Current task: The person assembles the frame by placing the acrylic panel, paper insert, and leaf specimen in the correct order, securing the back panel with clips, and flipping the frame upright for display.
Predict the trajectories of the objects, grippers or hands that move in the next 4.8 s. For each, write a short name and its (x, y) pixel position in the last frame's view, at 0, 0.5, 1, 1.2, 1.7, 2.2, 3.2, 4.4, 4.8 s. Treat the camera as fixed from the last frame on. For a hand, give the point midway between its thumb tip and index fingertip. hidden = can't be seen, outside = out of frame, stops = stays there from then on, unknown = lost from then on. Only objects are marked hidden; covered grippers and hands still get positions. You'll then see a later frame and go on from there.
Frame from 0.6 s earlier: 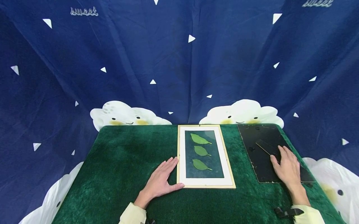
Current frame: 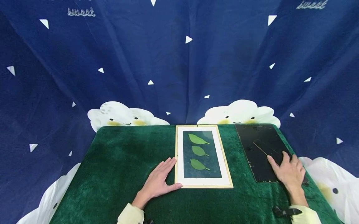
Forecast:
black frame back panel with stand: (269, 151) (268, 152) (269, 155) (269, 155) (269, 155) (268, 155) (269, 153) (230, 150) (217, 151)
right hand: (279, 154) (284, 156) (287, 164) (289, 163) (291, 162) (293, 164) (293, 163) (254, 155) (241, 154)

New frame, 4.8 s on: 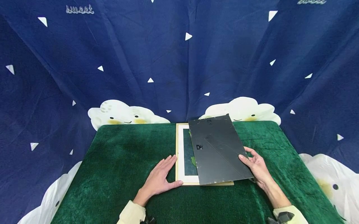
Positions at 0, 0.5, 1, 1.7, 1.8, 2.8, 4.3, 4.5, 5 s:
black frame back panel with stand: (218, 149) (208, 150) (204, 150) (202, 149) stops
right hand: (242, 152) (231, 151) (226, 150) (223, 151) (223, 151) (222, 154) (219, 156) (219, 156) (216, 158)

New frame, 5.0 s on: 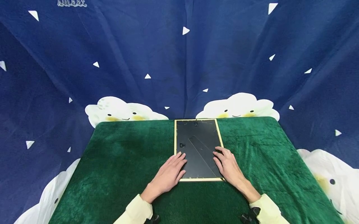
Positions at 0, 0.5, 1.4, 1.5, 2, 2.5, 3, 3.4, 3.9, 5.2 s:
left hand: (188, 166) (192, 167) (196, 166) stops
right hand: (215, 154) (209, 160) (205, 166) (205, 166) (205, 166) (204, 166) (204, 166) (204, 178) (205, 180) (206, 163)

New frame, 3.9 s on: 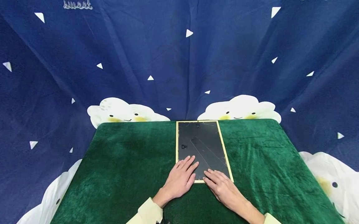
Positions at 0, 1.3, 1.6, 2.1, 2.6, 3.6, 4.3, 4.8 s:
left hand: (198, 168) (190, 160) (183, 156) (183, 156) (183, 156) (183, 156) (194, 154) (198, 160)
right hand: (207, 181) (208, 164) (208, 164) unknown

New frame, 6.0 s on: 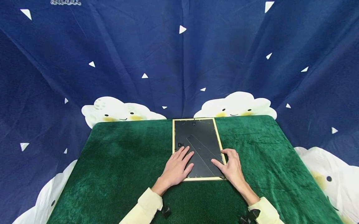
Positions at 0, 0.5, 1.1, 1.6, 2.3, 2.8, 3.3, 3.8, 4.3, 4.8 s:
right hand: (218, 156) (217, 155) (217, 156) (219, 153) (217, 146) stops

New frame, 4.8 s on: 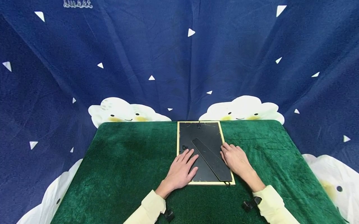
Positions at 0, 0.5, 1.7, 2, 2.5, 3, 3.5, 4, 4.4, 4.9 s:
right hand: (222, 150) (222, 149) (203, 126) (201, 124) (200, 126) stops

